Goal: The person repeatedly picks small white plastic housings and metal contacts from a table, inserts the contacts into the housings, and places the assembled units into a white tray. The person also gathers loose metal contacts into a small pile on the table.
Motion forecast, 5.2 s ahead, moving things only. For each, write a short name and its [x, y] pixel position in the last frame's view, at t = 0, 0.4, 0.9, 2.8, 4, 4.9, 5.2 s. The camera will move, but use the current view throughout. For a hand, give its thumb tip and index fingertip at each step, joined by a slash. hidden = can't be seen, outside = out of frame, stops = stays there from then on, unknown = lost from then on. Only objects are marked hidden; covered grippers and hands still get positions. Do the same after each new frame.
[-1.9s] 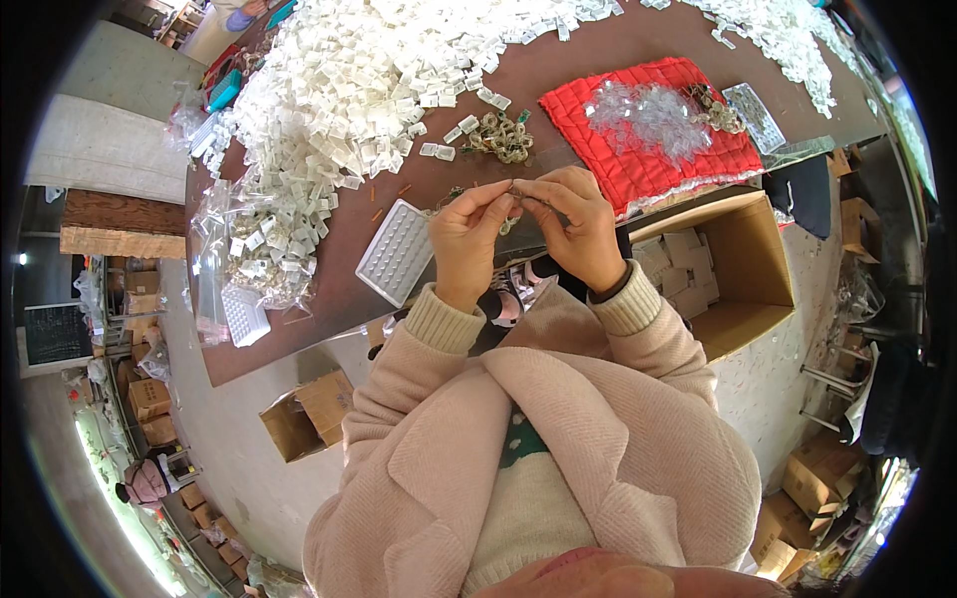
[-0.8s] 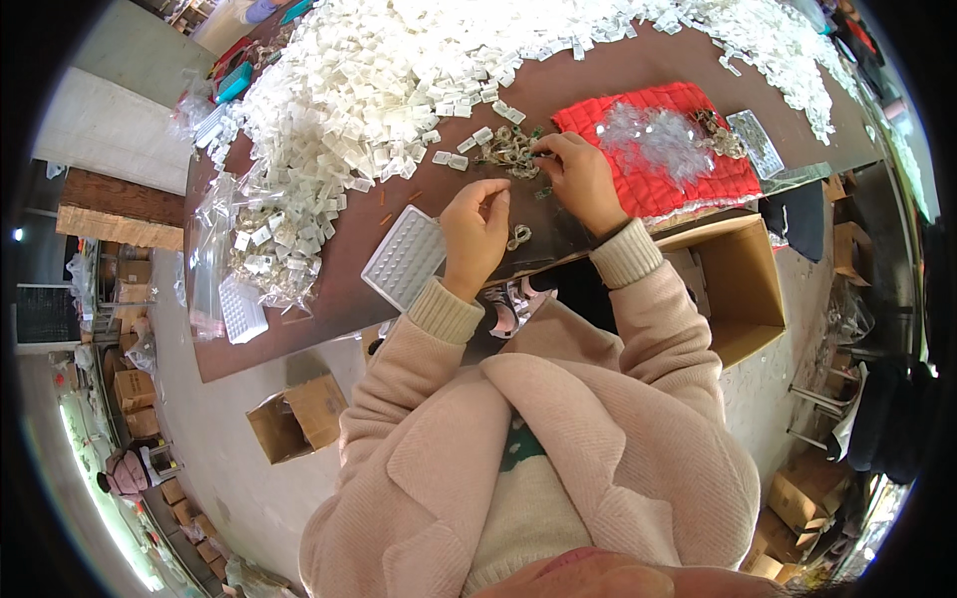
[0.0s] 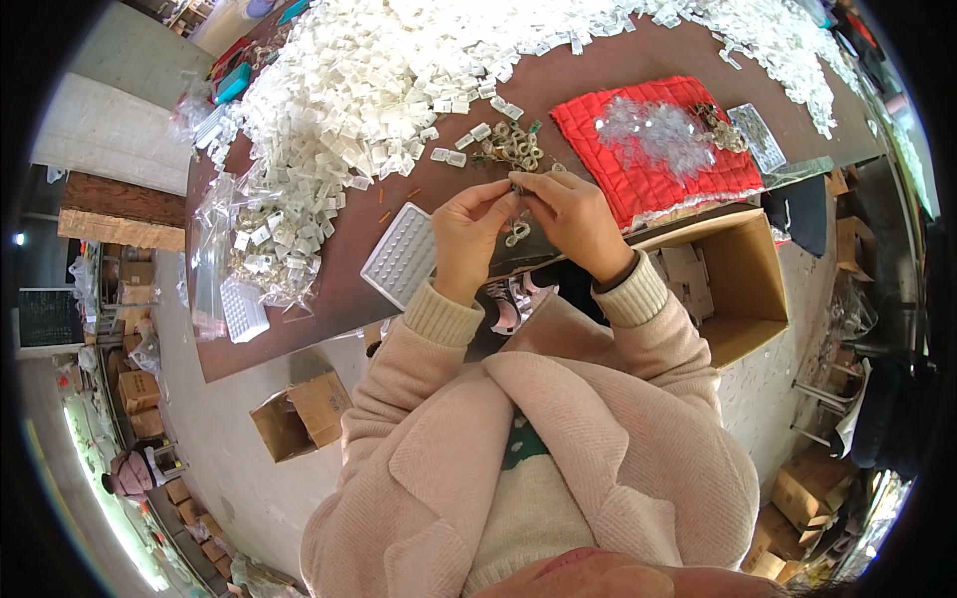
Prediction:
left hand: [510, 197]/[509, 183] [484, 173]/[481, 160] [470, 162]/[471, 159] [501, 197]/[506, 185] [499, 168]/[501, 158] [501, 182]/[501, 171] [487, 172]/[486, 159]
right hand: [529, 200]/[520, 177] [537, 206]/[530, 192] [534, 196]/[531, 182] [556, 150]/[552, 130] [536, 175]/[534, 152] [536, 156]/[530, 146] [509, 140]/[503, 134]

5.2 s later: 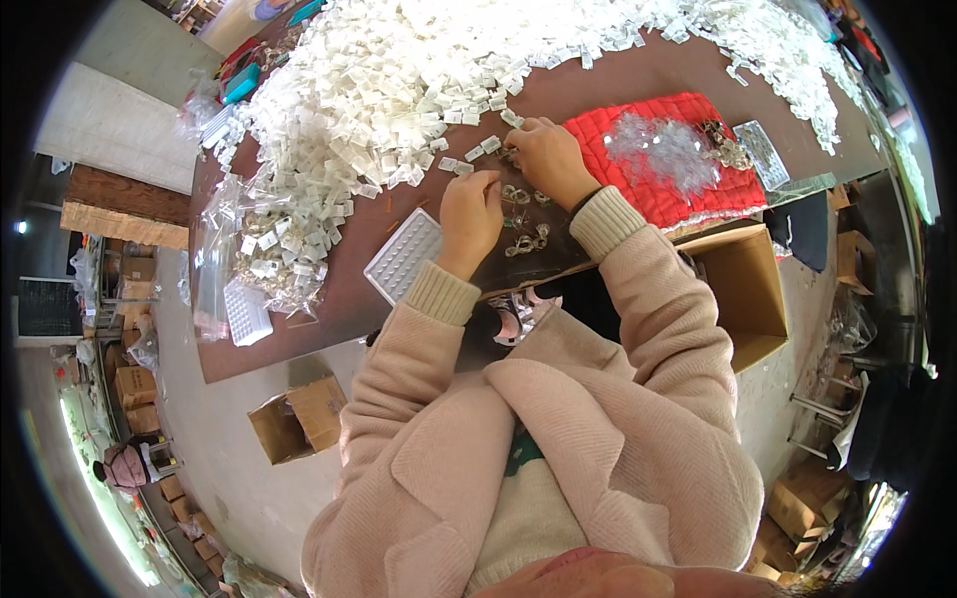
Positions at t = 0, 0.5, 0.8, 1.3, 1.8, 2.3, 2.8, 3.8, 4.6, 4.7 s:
small looped metal contact: hidden hidden hidden [509, 148] [509, 148] [509, 148] [517, 140] [512, 154] [547, 150] [572, 146]
left hand: [496, 184]/[495, 172] [500, 168]/[496, 158] [506, 175]/[506, 167] [493, 179]/[489, 168] [516, 168]/[517, 160] [520, 181]/[523, 175] [507, 176]/[508, 169] [511, 178]/[514, 171] [499, 199]/[496, 178] [500, 219]/[479, 183]
right hand: [518, 153]/[513, 147] [521, 164]/[518, 154] [526, 171]/[523, 163] [536, 138]/[538, 131] [534, 170]/[534, 161] [540, 185]/[538, 178] [548, 143]/[541, 137] [543, 139]/[535, 131] [579, 185]/[581, 170] [585, 182]/[589, 171]

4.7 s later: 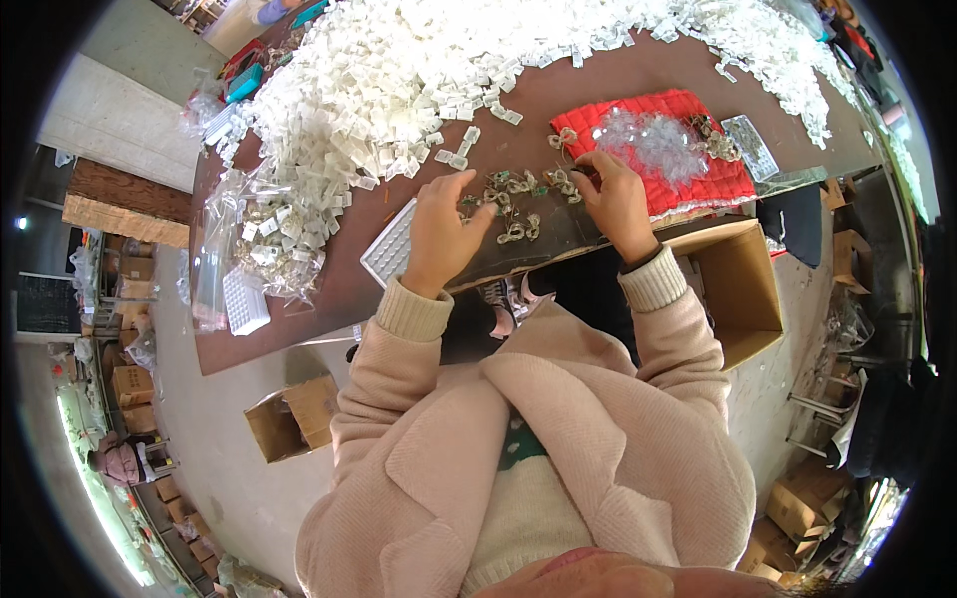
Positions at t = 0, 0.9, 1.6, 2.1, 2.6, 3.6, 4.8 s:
bunch of small metal contacts: [517, 199] [514, 198] [510, 187] [541, 171] [553, 190] [554, 216] [572, 333]
left hand: [492, 208]/[472, 173] [481, 206]/[477, 166] [500, 200]/[499, 164] [455, 206]/[454, 186] [528, 190]/[522, 170] [554, 221]/[556, 208] [543, 312]/[539, 293]
right hand: [575, 173]/[578, 162] [503, 237]/[531, 151] [503, 212]/[501, 159] [532, 176]/[527, 158] [541, 172]/[534, 160] [580, 186]/[545, 176] [604, 277]/[586, 284]

